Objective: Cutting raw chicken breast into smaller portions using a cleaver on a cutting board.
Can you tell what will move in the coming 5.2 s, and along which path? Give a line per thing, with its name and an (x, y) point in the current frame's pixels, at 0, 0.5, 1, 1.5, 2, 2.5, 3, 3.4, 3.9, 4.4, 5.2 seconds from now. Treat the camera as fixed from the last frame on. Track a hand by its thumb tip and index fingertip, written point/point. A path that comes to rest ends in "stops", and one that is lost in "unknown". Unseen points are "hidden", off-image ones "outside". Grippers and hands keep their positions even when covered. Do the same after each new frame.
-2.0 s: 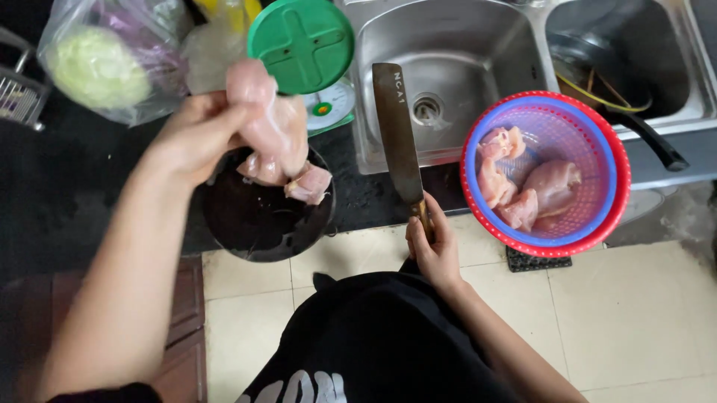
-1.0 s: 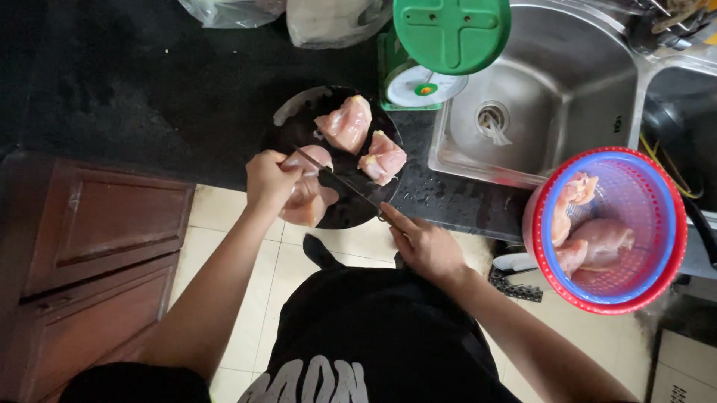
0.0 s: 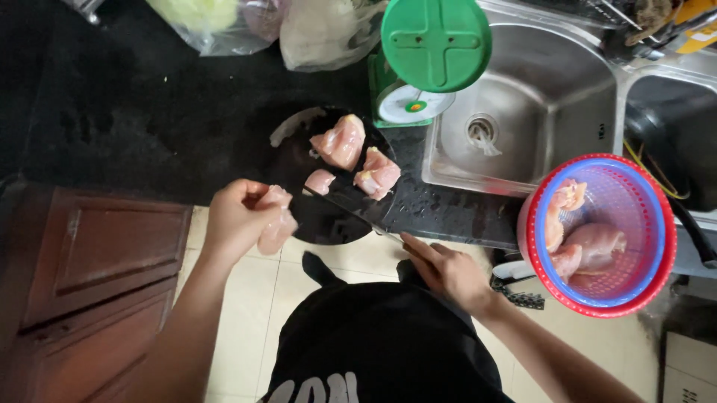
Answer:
cleaver with wooden handle: (358, 217) (476, 193) (516, 199) (509, 188) (514, 193) (510, 193) (485, 192) (460, 190) (455, 201) (446, 198) (319, 243)
large flat chicken breast piece: (274, 219) (435, 59) (436, 68) (436, 62) (456, 66) (452, 60) (356, 80) (296, 129) (278, 154) stops
thick chicken chunk with yellow fat: (341, 142) (341, 142) (341, 142) (341, 142) (341, 142) (341, 142) (341, 142) (341, 142) (349, 145) (334, 130) (295, 210)
left hand: (280, 204)/(270, 192) (447, 24)/(437, 2) (432, 52)/(428, 28) (422, 65)/(417, 25) (457, 87)/(457, 50) (440, 82)/(453, 51) (354, 74)/(333, 73) (300, 146)/(284, 137) (349, 163)/(336, 130) (347, 156)/(332, 140) (290, 232)/(264, 226)
right hand: (413, 261)/(405, 233) (471, 265)/(488, 237) (498, 265)/(515, 239) (497, 257)/(513, 233) (501, 262)/(515, 238) (497, 266)/(511, 239) (480, 264)/(493, 237) (461, 265)/(473, 236) (462, 274)/(474, 246) (456, 273)/(468, 244) (389, 274)/(371, 246)

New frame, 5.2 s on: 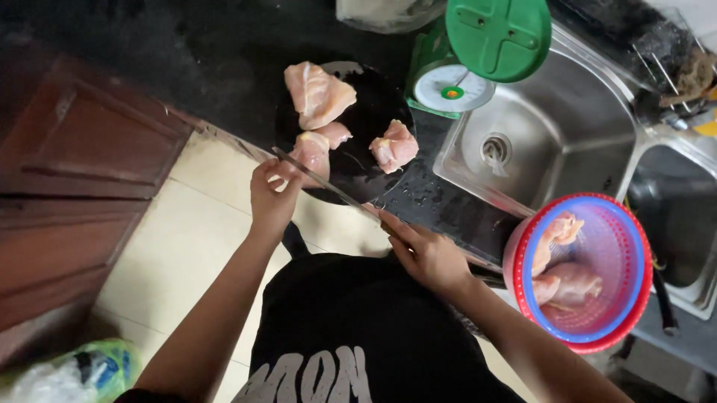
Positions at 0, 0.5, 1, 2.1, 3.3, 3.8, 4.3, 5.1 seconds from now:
cleaver with wooden handle: (334, 190) (341, 202) (306, 179) (327, 184) (343, 185) (377, 218) (340, 188) (421, 224)
thick chicken chunk with yellow fat: (309, 158) (312, 155) (310, 151) (313, 147) (316, 145) (315, 147) (309, 143) (333, 157)
left hand: (301, 174)/(277, 160) (296, 175)/(281, 168) (296, 173)/(286, 171) (312, 184)/(294, 167) (304, 182)/(296, 172) (299, 192)/(289, 180) (302, 194)/(292, 187) (337, 135)/(331, 121)
right hand: (391, 243)/(384, 210) (397, 250)/(386, 218) (354, 219)/(343, 188) (375, 226)/(366, 196) (395, 224)/(382, 194) (428, 248)/(413, 217) (398, 230)/(377, 199) (453, 264)/(450, 240)

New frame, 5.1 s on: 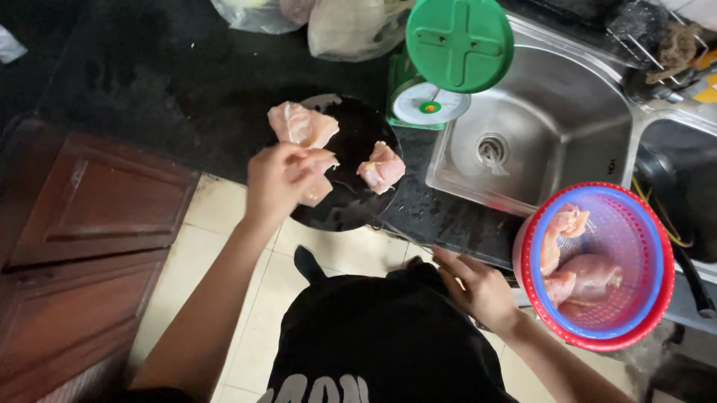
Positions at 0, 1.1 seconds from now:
cleaver with wooden handle: (406, 238) (513, 214)
thick chicken chunk with yellow fat: (314, 185) (443, 92)
left hand: (309, 165)/(301, 153) (453, 111)/(433, 62)
right hand: (443, 274)/(435, 250) (503, 287)/(523, 265)

